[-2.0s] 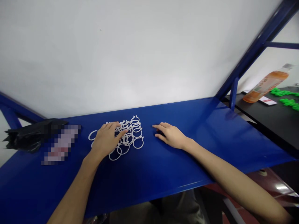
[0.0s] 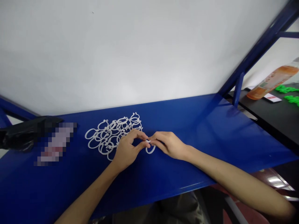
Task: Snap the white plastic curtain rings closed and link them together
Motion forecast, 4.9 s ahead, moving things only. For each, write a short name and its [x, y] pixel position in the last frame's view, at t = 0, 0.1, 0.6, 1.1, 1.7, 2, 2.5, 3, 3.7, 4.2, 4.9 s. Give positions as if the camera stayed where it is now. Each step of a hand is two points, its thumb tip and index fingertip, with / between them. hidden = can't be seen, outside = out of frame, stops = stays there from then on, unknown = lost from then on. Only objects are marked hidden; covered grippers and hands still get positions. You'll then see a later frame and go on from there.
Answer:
white plastic curtain ring: [150, 147] [151, 149] [158, 135] [169, 128] [181, 120] stops
white plastic curtain ring: hidden hidden hidden [143, 133] [152, 145] [153, 151] [172, 117] [176, 116] stops
white plastic curtain ring: hidden hidden hidden hidden hidden hidden hidden [142, 131] [153, 139] [153, 148] [152, 154]
left hand: [149, 139]/[146, 139] [149, 139]/[147, 143] [148, 138]/[144, 133] [146, 138]/[145, 140] [151, 140]/[148, 138] [151, 143]/[149, 148] [139, 134]/[137, 129] [142, 137]/[143, 137] [151, 146]/[152, 139] [152, 147]/[150, 145] [151, 149]/[151, 151]
right hand: [152, 141]/[149, 144] [152, 143]/[149, 145] [160, 131]/[154, 130] [165, 122]/[164, 120] [154, 141]/[151, 142] [155, 147]/[150, 149] [174, 114]/[170, 112] [179, 113]/[178, 111] [156, 136]/[153, 134] [153, 142]/[150, 144] [156, 149]/[152, 154]

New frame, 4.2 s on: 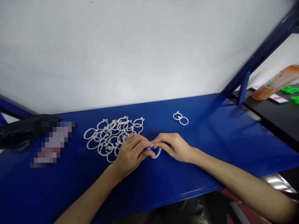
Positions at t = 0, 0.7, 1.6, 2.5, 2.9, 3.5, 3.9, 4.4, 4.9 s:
white plastic curtain ring: [156, 151] [155, 158] [168, 120] [177, 111] [177, 112] [179, 111] stops
white plastic curtain ring: [138, 123] [138, 123] [138, 123] [138, 123] [138, 123] [139, 124] [148, 131] [150, 139] [151, 138]
left hand: [154, 149]/[153, 147] [153, 151]/[153, 153] [150, 140]/[150, 133] [144, 134]/[146, 130] [142, 134]/[147, 130] [141, 134]/[147, 130] [148, 139]/[153, 139] [148, 138]/[154, 128] [150, 142]/[152, 140]
right hand: [155, 144]/[152, 146] [158, 152]/[154, 157] [171, 117]/[168, 116] [183, 107]/[183, 108] [184, 112]/[175, 108] [186, 109]/[181, 105] [153, 137]/[152, 134] [153, 139]/[154, 142] [154, 142]/[155, 145]

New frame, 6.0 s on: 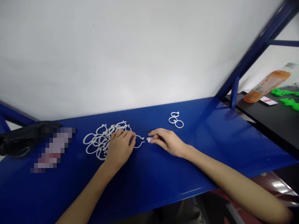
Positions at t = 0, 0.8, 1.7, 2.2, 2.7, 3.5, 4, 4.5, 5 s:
white plastic curtain ring: [151, 139] [178, 112] stops
white plastic curtain ring: [137, 142] [142, 145] [141, 144] [141, 144] [143, 143] [150, 157] [147, 144] [147, 146] [186, 110]
left hand: [135, 137]/[135, 138] [147, 150]/[148, 139] [144, 147]/[145, 137] [144, 147]/[144, 136] [148, 145]/[143, 132] [145, 144]/[146, 149] [143, 140]/[144, 139] [144, 141]/[146, 140] [126, 127]/[122, 126]
right hand: [151, 141]/[147, 137] [184, 110]/[182, 110] [183, 116]/[181, 117] [181, 122]/[181, 124] [151, 141]/[152, 140] [150, 152]/[148, 156] [152, 140]/[150, 135] [156, 142]/[151, 144] [191, 113]/[189, 112]

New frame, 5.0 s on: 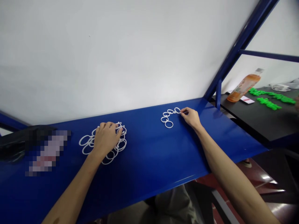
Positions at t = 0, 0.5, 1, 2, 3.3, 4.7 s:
white plastic curtain ring: hidden [117, 129] [136, 130] [147, 152] [146, 135] [182, 113]
left hand: [122, 128]/[118, 127] [119, 127]/[118, 128] [137, 135]/[137, 135] [146, 142]/[143, 144] [141, 137]/[141, 134] [133, 135]/[133, 135]
right hand: [182, 113]/[181, 112] [181, 113]/[180, 112] [158, 123]/[157, 123] [147, 146]/[145, 150] [153, 137]/[151, 136] [185, 112]/[185, 113]

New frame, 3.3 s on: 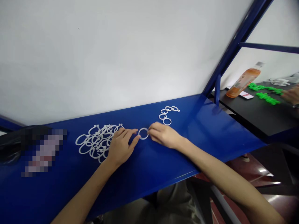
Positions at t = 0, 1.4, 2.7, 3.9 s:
white plastic curtain ring: [143, 133] [181, 110] stops
white plastic curtain ring: hidden [127, 132] [143, 146] [186, 111]
left hand: [138, 135]/[138, 132] [130, 133]/[130, 133] [142, 139]/[141, 143] [138, 134]/[138, 134]
right hand: [151, 134]/[149, 134] [183, 109]/[183, 110] [145, 143]/[142, 143] [184, 113]/[185, 107]

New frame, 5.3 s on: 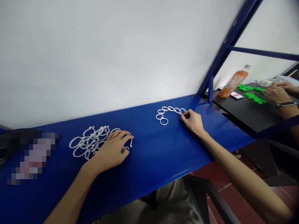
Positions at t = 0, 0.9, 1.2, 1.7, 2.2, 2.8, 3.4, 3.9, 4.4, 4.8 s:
white plastic curtain ring: [127, 143] [129, 139] [130, 138] [132, 138] [134, 141] [133, 137] [182, 117] stops
left hand: [125, 147]/[135, 139] [132, 140]/[131, 134] [132, 138]/[130, 133] [136, 141]/[134, 133] [138, 143]/[137, 137] [133, 142]/[137, 130] [135, 140]/[136, 130] [134, 140]/[136, 131] [128, 146]/[132, 140] [128, 146]/[129, 144]
right hand: [182, 115]/[184, 117] [172, 117]/[173, 119] [135, 141]/[137, 137] [137, 135]/[134, 135] [136, 138]/[139, 139] [138, 145]/[135, 145] [182, 120]/[183, 122] [182, 118]/[183, 118] [187, 120]/[186, 117] [177, 119]/[175, 114]

